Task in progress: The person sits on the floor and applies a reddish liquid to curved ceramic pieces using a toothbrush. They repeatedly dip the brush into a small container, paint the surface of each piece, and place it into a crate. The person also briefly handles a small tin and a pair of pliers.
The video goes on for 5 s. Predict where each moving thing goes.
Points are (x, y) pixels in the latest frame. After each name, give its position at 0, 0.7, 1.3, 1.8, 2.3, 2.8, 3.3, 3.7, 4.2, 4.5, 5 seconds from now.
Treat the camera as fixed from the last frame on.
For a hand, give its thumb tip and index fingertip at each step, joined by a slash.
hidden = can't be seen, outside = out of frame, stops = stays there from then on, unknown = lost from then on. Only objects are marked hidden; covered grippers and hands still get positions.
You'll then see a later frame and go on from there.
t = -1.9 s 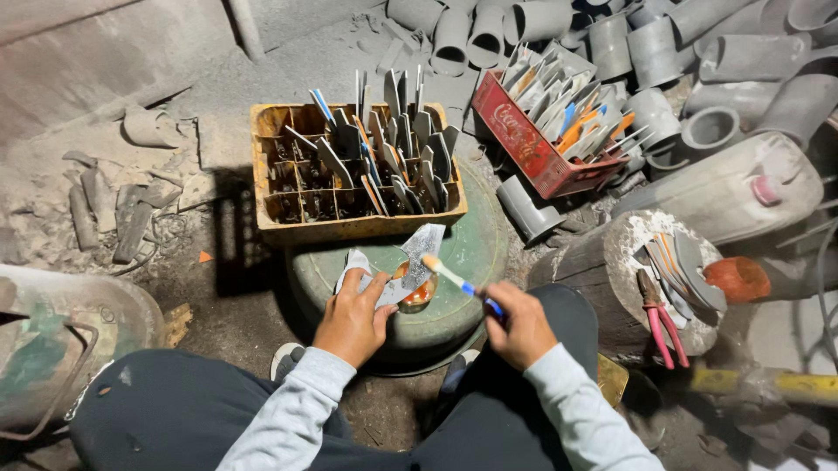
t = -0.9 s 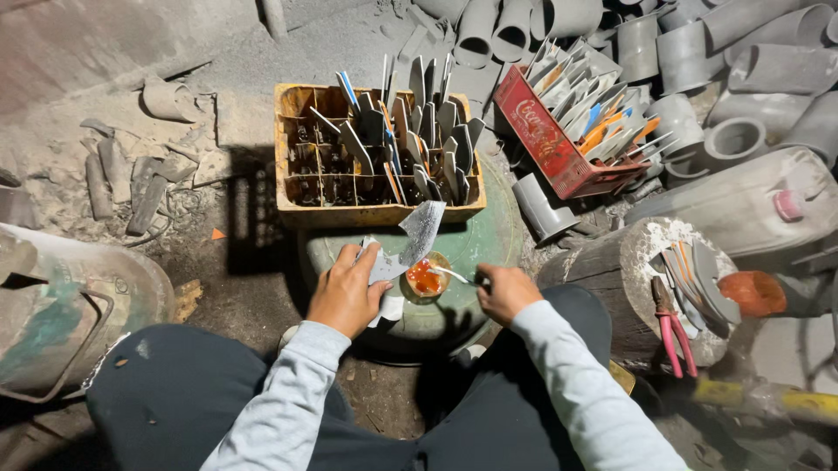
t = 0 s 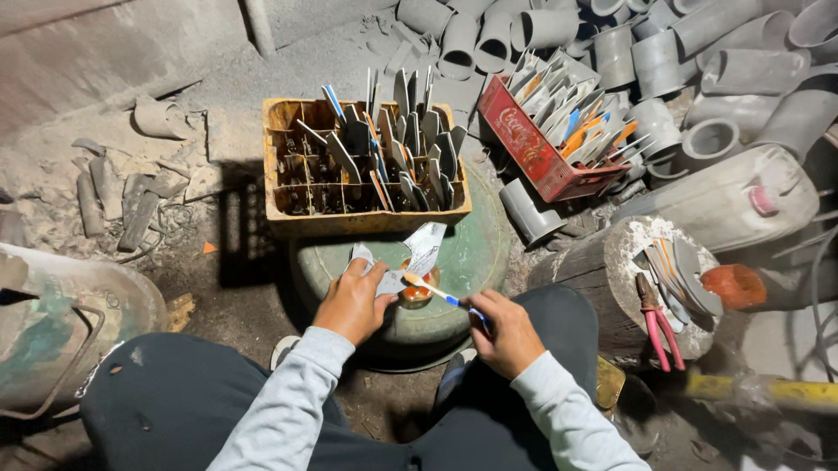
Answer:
blue and white toothbrush: (443, 296) (493, 264) (437, 277) (510, 266) (494, 311) (466, 264) (446, 284) (438, 288) (461, 283) (475, 264) (461, 271)
dark gray curved piece: (412, 264) (413, 231) (408, 256) (459, 279) (436, 355) (394, 275) (410, 289) (380, 255) (383, 258) (401, 269) (404, 274)
left hand: (393, 299)/(386, 266) (419, 287)/(416, 269) (401, 284)/(418, 281) (348, 274)/(372, 267) (396, 353)/(433, 363) (377, 290)/(409, 283) (394, 300)/(427, 296) (368, 281)/(395, 265) (373, 279)/(396, 264) (388, 287)/(415, 283) (388, 290)/(418, 293)
right hand: (486, 313)/(482, 292) (483, 299)/(481, 282) (418, 318)/(426, 284) (517, 310)/(495, 321) (519, 336)/(476, 357) (480, 290)/(476, 276) (473, 298)/(468, 286) (462, 298)/(458, 282) (477, 293)/(476, 286) (486, 288)/(484, 284) (467, 297)/(468, 281)

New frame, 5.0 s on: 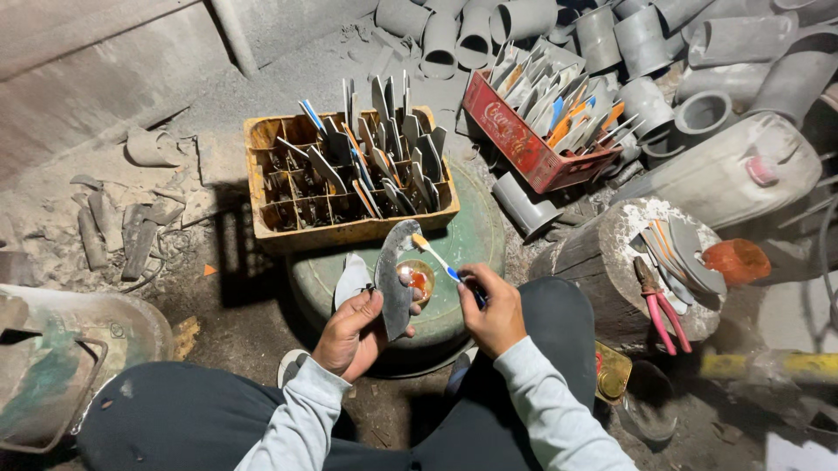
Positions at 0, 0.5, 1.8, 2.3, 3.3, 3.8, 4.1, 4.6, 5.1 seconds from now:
blue and white toothbrush: (446, 267) (433, 275) (468, 257) (456, 259) (467, 259) (454, 261) (456, 256) (455, 254) (450, 260)
dark gray curved piece: (389, 275) (390, 277) (385, 270) (393, 281) (372, 275) (257, 181) (301, 156) (324, 158) hidden
left hand: (374, 292)/(405, 293) (375, 297)/(407, 297) (374, 296)/(406, 286) (379, 303)/(411, 298) (361, 310)/(388, 286) (259, 227)/(249, 191) (283, 180)/(285, 140) (298, 149)/(296, 136) (325, 174)/(317, 165)
right hand: (454, 293)/(454, 277) (462, 284)/(462, 269) (476, 284)/(477, 270) (472, 278)/(468, 261) (480, 274)/(479, 262) (473, 275)/(470, 267) (476, 271)/(473, 268) (477, 270)/(474, 265) (473, 274)/(468, 270)

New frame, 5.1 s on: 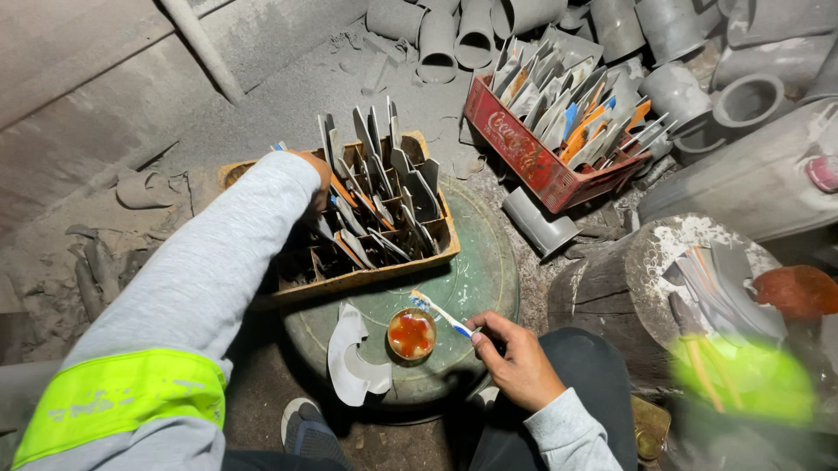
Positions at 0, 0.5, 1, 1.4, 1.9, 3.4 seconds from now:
blue and white toothbrush: (448, 318) (446, 318) (452, 314) (447, 316) (422, 340) (421, 363)
whitish curved piece: (346, 360) (346, 360) (346, 360) (346, 360) (346, 360) (364, 342)
left hand: (311, 211)/(304, 199) (313, 214)/(307, 204) (305, 184)/(304, 179) (304, 219)/(292, 201) (344, 355)/(323, 350) (329, 345)/(351, 348)
right hand: (474, 336)/(469, 328) (471, 336)/(466, 331) (475, 332)/(471, 326) (469, 332)/(468, 324) (444, 345)/(430, 322) (439, 363)/(435, 345)

